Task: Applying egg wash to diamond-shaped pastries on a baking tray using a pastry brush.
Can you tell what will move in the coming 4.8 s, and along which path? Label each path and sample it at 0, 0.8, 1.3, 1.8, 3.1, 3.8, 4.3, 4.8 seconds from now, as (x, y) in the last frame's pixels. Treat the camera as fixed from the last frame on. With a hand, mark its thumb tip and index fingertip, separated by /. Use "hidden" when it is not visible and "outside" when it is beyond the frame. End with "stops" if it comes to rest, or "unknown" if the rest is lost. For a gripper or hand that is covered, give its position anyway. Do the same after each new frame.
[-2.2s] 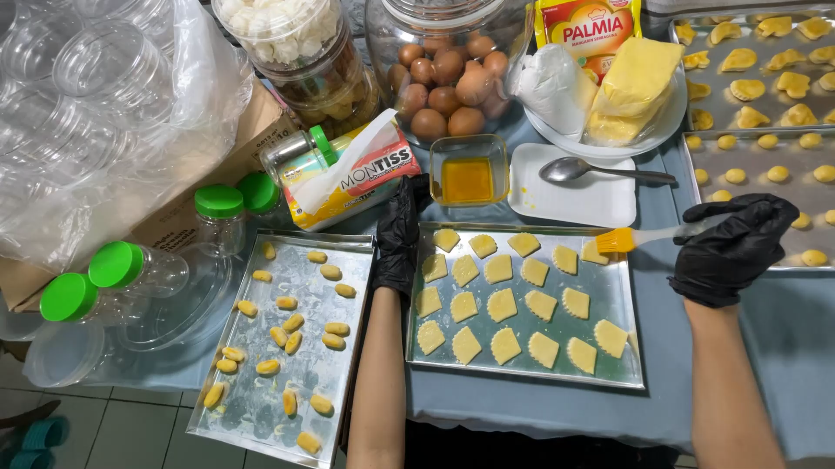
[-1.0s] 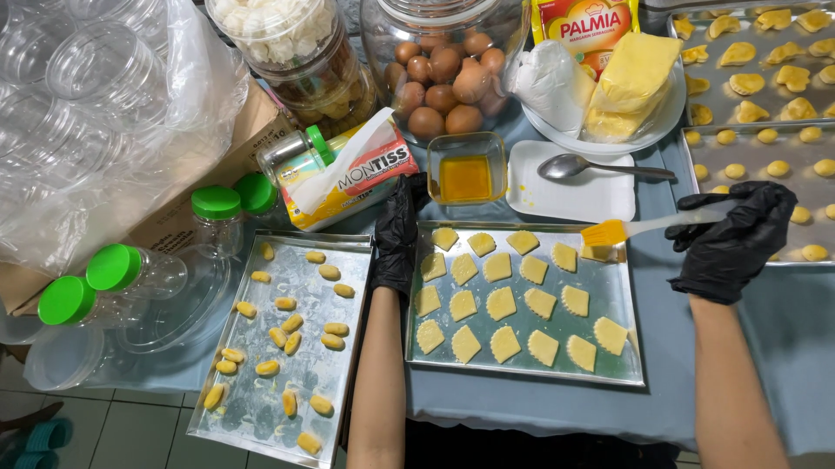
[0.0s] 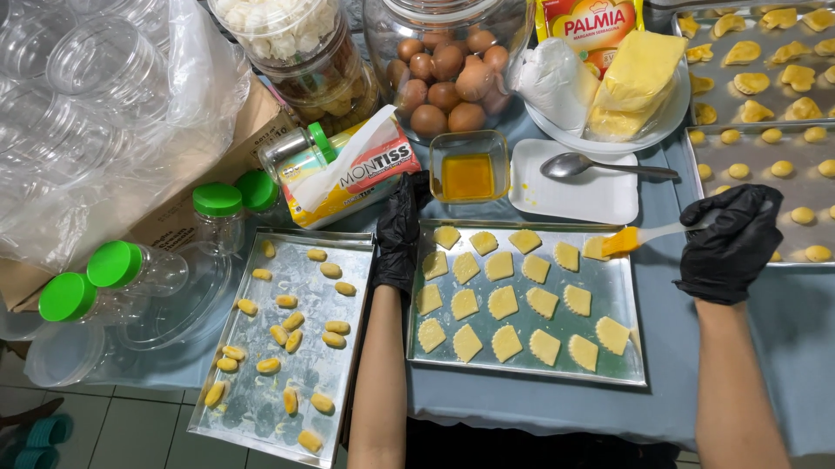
pastry brush with orange silicone head and clear handle: (655, 233) (653, 219) (525, 174) (604, 183) (657, 229) (652, 225) (646, 232) (646, 235)
left hand: (412, 204)/(408, 181) (392, 201)/(403, 179) (407, 185)/(416, 174) (401, 185)/(418, 176) (407, 205)/(403, 180) (413, 207)/(407, 180) (410, 203)/(407, 178) (407, 201)/(407, 176)
right hand: (745, 187)/(716, 205) (762, 191)/(724, 200) (568, 161)/(563, 168) (724, 163)/(687, 169) (777, 188)/(744, 205) (765, 204)/(756, 197) (755, 205)/(743, 202) (755, 209)/(741, 209)

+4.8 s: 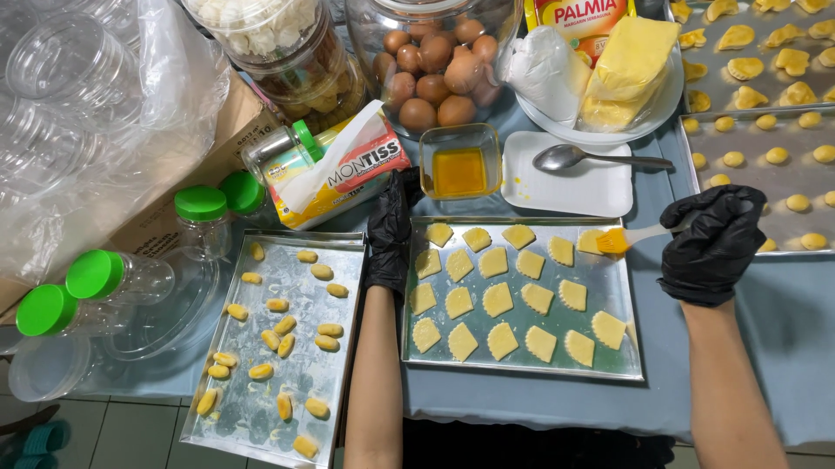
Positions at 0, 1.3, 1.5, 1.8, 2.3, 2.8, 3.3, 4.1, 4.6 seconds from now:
pastry brush with orange silicone head and clear handle: (645, 233) (655, 226) (640, 228) (662, 226) (652, 226) (647, 232) (607, 186) (522, 184) (592, 205)
right hand: (758, 205)/(742, 204) (759, 200)/(735, 209) (754, 194)/(729, 205) (773, 191)/(746, 205) (772, 190)/(738, 207) (770, 189)/(737, 207) (721, 171)/(694, 180) (566, 167)/(563, 171) (708, 185)/(668, 186)

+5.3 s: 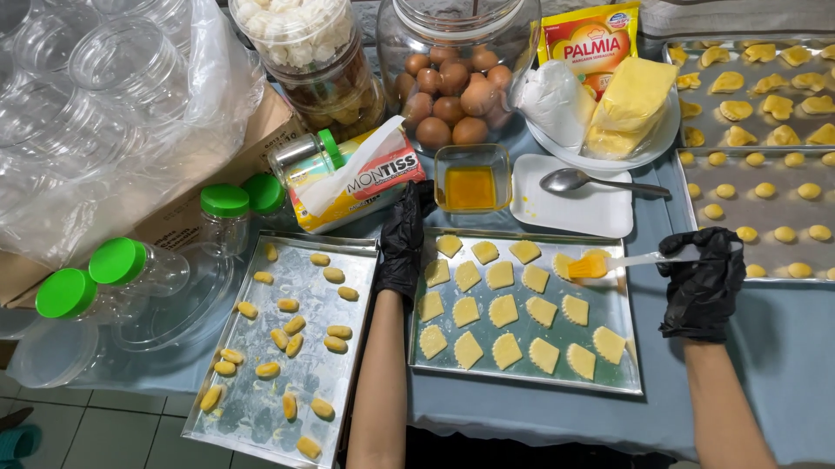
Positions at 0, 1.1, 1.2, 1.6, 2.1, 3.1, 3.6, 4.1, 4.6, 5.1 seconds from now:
pastry brush with orange silicone head and clear handle: (628, 261) (623, 252) (612, 257) (597, 261) (584, 262) (520, 184) (554, 204) (581, 252) (588, 249) (587, 244)
left hand: (415, 209)/(412, 188) (408, 195)/(420, 186) (412, 207)/(410, 187) (409, 199)/(413, 187) (409, 191)/(427, 182) (418, 198)/(418, 180) (414, 193)/(429, 181) (411, 193)/(425, 180) (426, 199)/(425, 181) (417, 210)/(414, 184)
right hand: (708, 232)/(677, 244) (718, 233)/(688, 243) (700, 232)/(679, 244) (680, 232)/(658, 244) (658, 231)/(639, 242) (569, 172)/(566, 174) (637, 186)/(620, 188) (641, 203)/(621, 212) (665, 200)/(641, 208) (665, 201)/(638, 211)

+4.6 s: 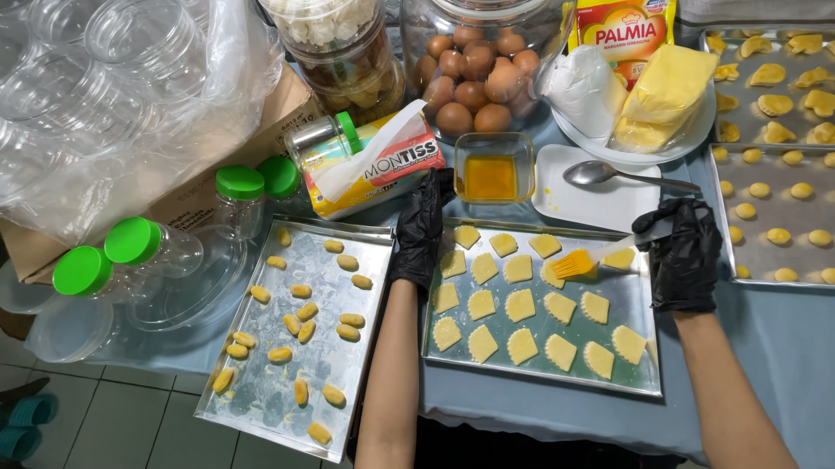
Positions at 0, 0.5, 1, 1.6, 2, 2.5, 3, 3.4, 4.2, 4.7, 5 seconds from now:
pastry brush with orange silicone head and clear handle: (612, 250) (611, 245) (614, 246) (600, 252) (610, 245) (596, 275) (602, 273) (605, 271) (531, 186) (570, 193) (614, 239)
right hand: (699, 202)/(672, 210) (699, 203)/(668, 212) (700, 205)/(670, 208) (694, 205)/(665, 211) (697, 207)/(668, 212) (671, 203)/(649, 212) (683, 202)/(663, 209) (690, 203)/(672, 210) (576, 178)/(572, 178) (642, 190)/(632, 198) (715, 209)/(688, 214)

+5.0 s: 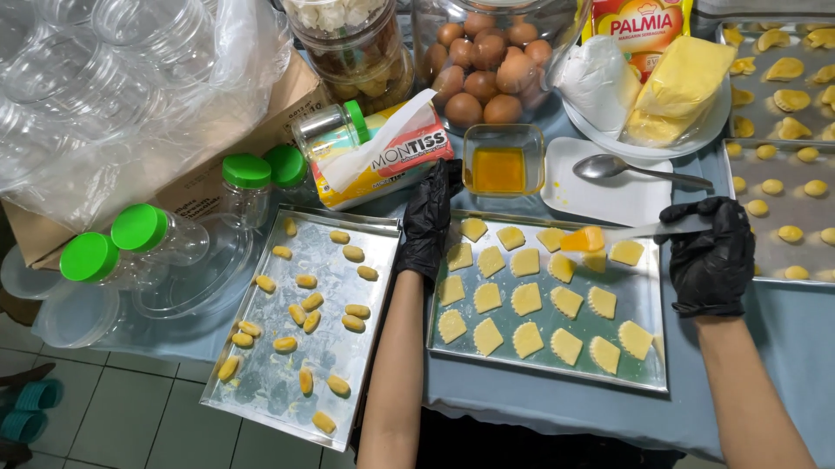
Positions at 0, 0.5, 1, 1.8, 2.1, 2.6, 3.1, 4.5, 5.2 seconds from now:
pastry brush with orange silicone head and clear handle: (624, 233) (612, 265) (616, 263) (605, 267) (628, 272) (629, 269) (625, 267) (652, 266) (648, 270)
left hand: (438, 179)/(445, 161) (438, 192)/(436, 168) (443, 187)/(440, 164) (441, 193)/(439, 167) (439, 192)/(438, 167) (454, 189)/(444, 167) (463, 185)/(456, 162) (440, 193)/(438, 167) (437, 172)/(458, 165)
right hand: (729, 204)/(701, 209) (684, 212)/(660, 228) (684, 213)/(663, 227) (674, 218)/(657, 230) (697, 213)/(674, 224) (692, 212)/(671, 227) (699, 212)/(676, 227) (741, 206)/(707, 218) (727, 208)/(700, 222)

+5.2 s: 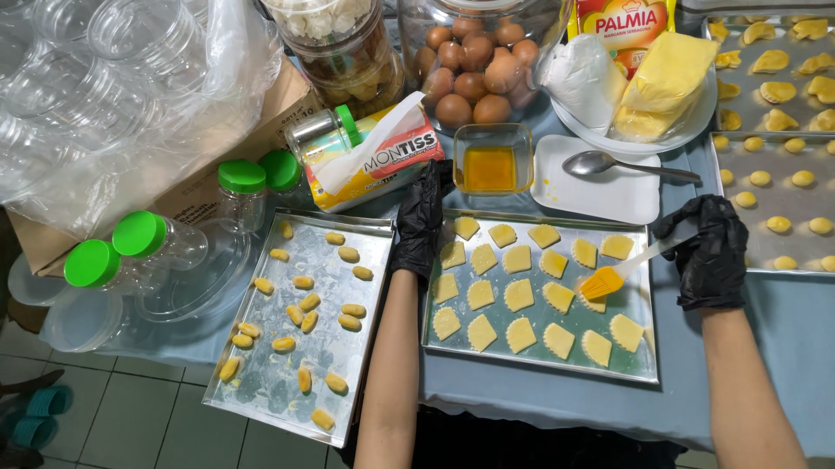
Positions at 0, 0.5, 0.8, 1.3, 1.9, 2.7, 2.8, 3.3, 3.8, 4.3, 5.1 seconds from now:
pastry brush with orange silicone head and clear handle: (637, 262) (640, 260) (625, 232) (529, 170) (644, 234) (645, 266) (648, 261) (663, 271) stops
left hand: (429, 172)/(450, 164) (426, 179)/(433, 163) (431, 182)/(431, 162) (458, 182)/(447, 162) (453, 185)/(445, 163) (439, 194)/(435, 170) (436, 193)/(437, 171) (434, 196)/(438, 173) (436, 195)/(434, 172) (434, 195)/(436, 171) (456, 205)/(443, 175)
right hand: (711, 199)/(686, 214) (721, 197)/(690, 212) (721, 195)/(694, 201) (572, 157)/(569, 160) (742, 202)/(706, 196) (732, 210)/(699, 220) (735, 209)/(701, 220) (734, 207)/(703, 216) (737, 209)/(706, 220) (750, 207)/(717, 217) (768, 217)/(749, 219)

